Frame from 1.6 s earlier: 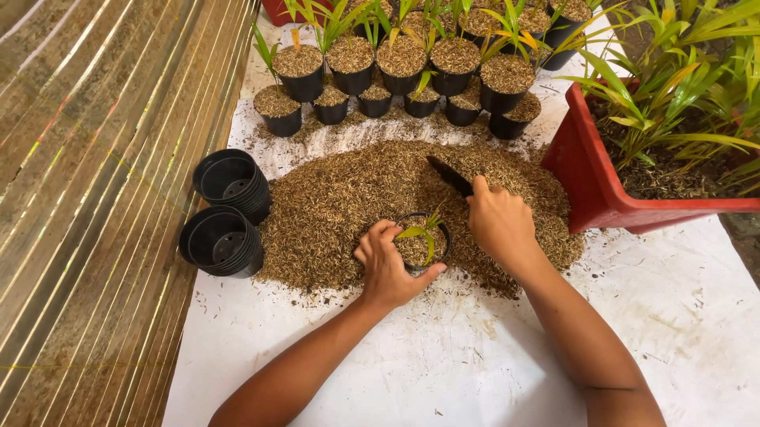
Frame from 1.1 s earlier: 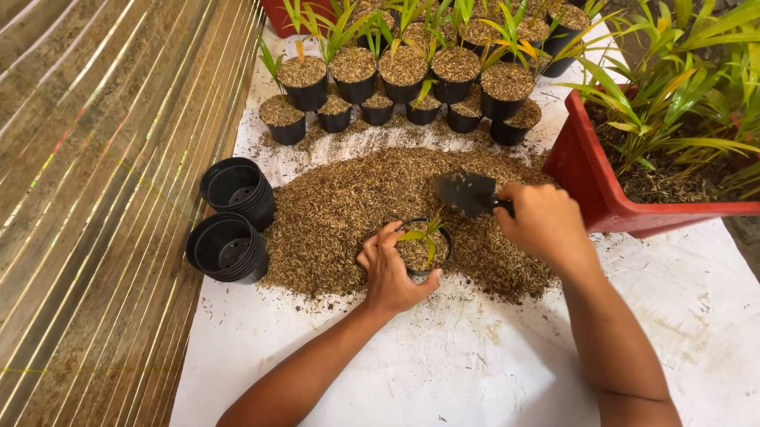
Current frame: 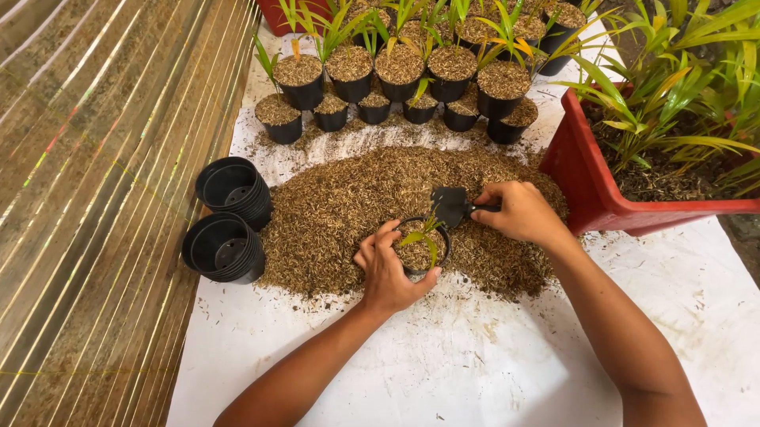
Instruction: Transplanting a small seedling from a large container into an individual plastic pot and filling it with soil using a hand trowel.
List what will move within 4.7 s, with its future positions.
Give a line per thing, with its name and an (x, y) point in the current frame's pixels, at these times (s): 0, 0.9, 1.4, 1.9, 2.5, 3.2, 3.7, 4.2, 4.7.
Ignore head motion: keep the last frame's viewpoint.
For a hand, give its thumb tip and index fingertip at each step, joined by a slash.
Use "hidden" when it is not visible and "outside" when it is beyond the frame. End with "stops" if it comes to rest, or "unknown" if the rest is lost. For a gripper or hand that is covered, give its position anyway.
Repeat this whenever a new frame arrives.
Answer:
black hand trowel: (463, 206) (488, 231) (469, 188) (494, 188) (472, 180) (482, 199) (486, 199) (488, 195) (481, 194)
left hand: (435, 268)/(402, 232) (435, 266)/(403, 235) (433, 267)/(403, 231) (436, 268)/(403, 231) (435, 269)/(404, 230) (437, 268)/(405, 232) (435, 269)/(403, 235) (428, 269)/(404, 233) (417, 274)/(403, 237)
right hand: (479, 221)/(481, 215) (506, 248)/(502, 230) (491, 219)/(496, 210) (450, 213)/(450, 194) (442, 209)/(446, 207) (446, 228)/(442, 210) (456, 231)/(453, 214) (446, 224)/(443, 205) (445, 220)/(445, 203)

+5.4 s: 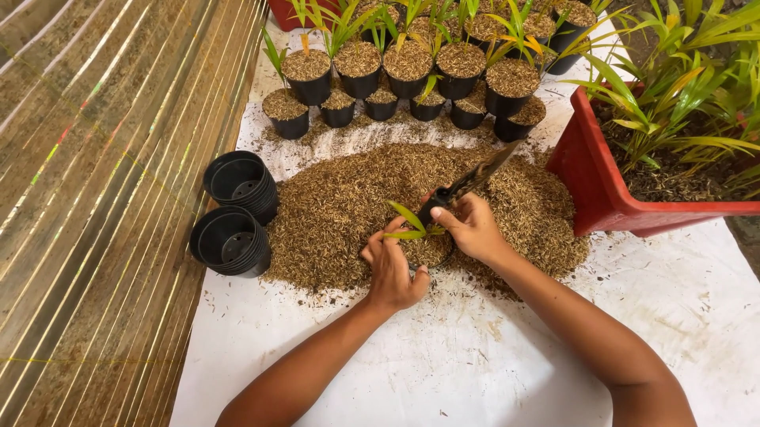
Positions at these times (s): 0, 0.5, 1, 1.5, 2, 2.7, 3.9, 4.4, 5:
black hand trowel: (465, 184) (468, 187) (477, 198) (465, 200) (485, 207) (494, 225) (501, 195) (500, 193) (503, 181)
left hand: (422, 272)/(409, 235) (436, 267)/(406, 232) (438, 266)/(405, 234) (439, 269)/(407, 233) (440, 264)/(406, 231) (438, 264)/(406, 233) (443, 266)/(410, 230) (439, 266)/(408, 230) (423, 272)/(406, 226)
right hand: (428, 210)/(426, 197) (494, 208)/(495, 201) (493, 209)/(499, 199) (483, 209)/(486, 200) (505, 222)/(504, 212) (517, 248)/(513, 227) (458, 228)/(454, 208) (458, 224)/(458, 203) (456, 208)/(456, 188)

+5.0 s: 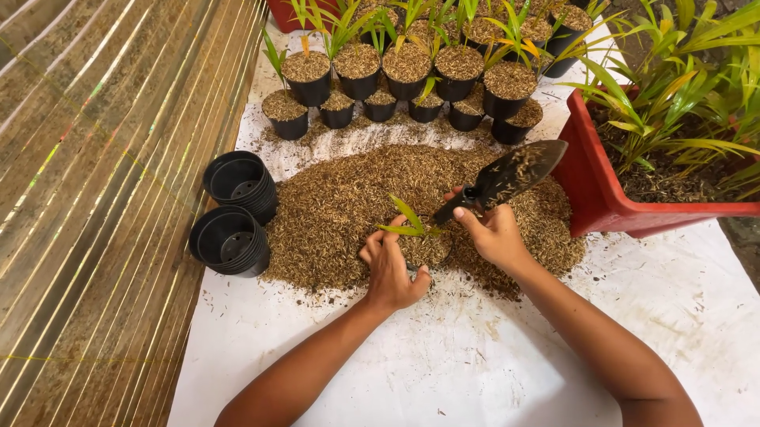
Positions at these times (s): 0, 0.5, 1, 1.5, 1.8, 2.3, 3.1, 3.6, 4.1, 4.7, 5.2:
black hand trowel: (501, 181) (503, 187) (506, 201) (503, 192) (504, 190) (489, 154) (471, 207) (463, 208) (472, 205) (487, 222) (472, 208)
left hand: (422, 271)/(405, 226) (435, 268)/(407, 234) (438, 267)/(406, 235) (436, 268)/(407, 234) (436, 270)/(408, 235) (428, 270)/(406, 231) (427, 270)/(408, 238) (439, 270)/(407, 237) (442, 267)/(405, 237) (437, 265)/(404, 236) (419, 270)/(405, 235)
right hand: (455, 208)/(454, 188) (458, 223)/(455, 203) (456, 230)/(456, 208) (454, 219)/(454, 198) (456, 214)/(457, 194) (479, 201)/(477, 188) (499, 213)/(492, 205) (481, 224)/(483, 213) (490, 226)/(490, 215) (510, 242)/(505, 225) (496, 224)/(492, 202)

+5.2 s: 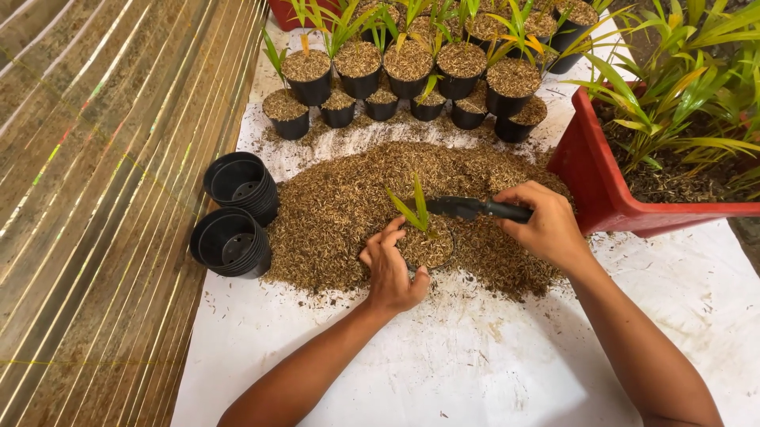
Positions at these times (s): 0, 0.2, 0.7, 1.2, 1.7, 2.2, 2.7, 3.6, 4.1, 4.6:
black hand trowel: (475, 209) (479, 159) (486, 173) (488, 172) (491, 173) (489, 179) (473, 155) (462, 202) (489, 215) (477, 193)
left hand: (422, 271)/(407, 236) (441, 270)/(408, 233) (443, 265)/(408, 231) (434, 268)/(409, 231) (425, 273)/(410, 230) (440, 268)/(406, 234) (432, 269)/(408, 234) (432, 267)/(406, 229) (441, 266)/(403, 230) (432, 267)/(405, 232)
right hand: (499, 225)/(496, 203) (491, 197)/(501, 184) (451, 213)/(448, 196) (448, 211)/(446, 190) (447, 210)/(447, 188) (450, 218)/(450, 197) (479, 212)/(481, 203) (484, 222)/(483, 209) (515, 236)/(512, 218) (512, 215)/(506, 193)

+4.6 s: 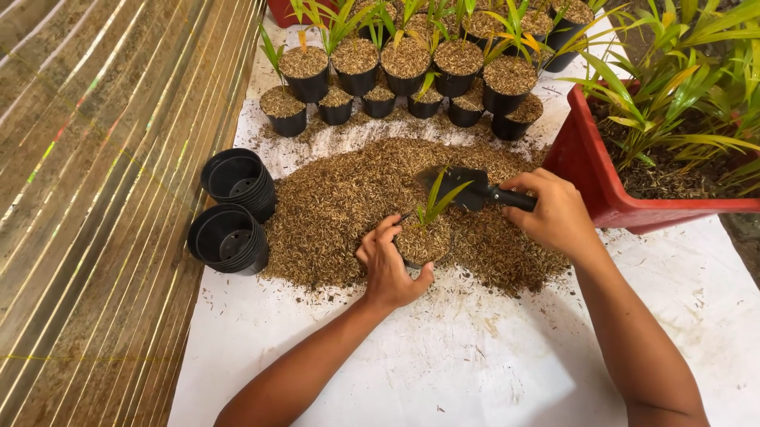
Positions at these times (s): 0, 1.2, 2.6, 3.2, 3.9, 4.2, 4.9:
black hand trowel: (475, 190) (506, 149) (489, 167) (488, 170) (494, 167) (496, 167) (496, 160)
right hand: (509, 211)/(504, 189) (514, 185)/(512, 182) (446, 210)/(445, 191) (443, 215)/(442, 203) (448, 211)/(445, 194) (453, 211)/(449, 196) (455, 206)/(454, 194)

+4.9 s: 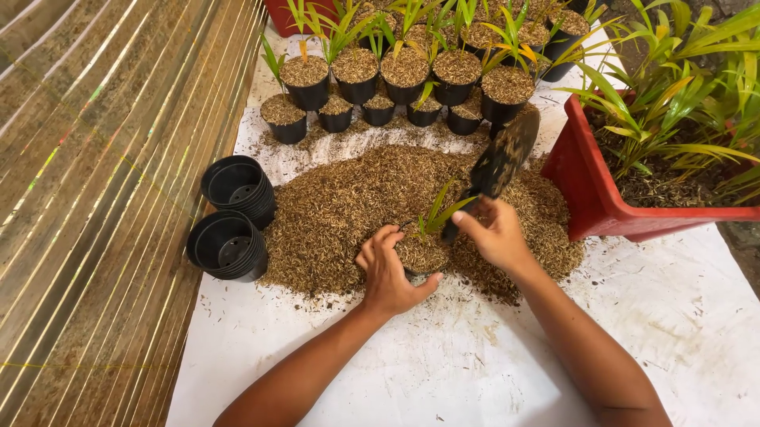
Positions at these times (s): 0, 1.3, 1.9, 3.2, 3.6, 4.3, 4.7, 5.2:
black hand trowel: (494, 168) (465, 207) (485, 212) (491, 176) (494, 180) (488, 177) (492, 174) (476, 200)
right hand: (453, 213)/(453, 201) (476, 221)/(480, 213) (507, 224)/(505, 211) (450, 222)/(448, 200) (447, 217)/(446, 195) (442, 221)/(440, 199) (449, 215)/(447, 200) (498, 216)/(497, 204)

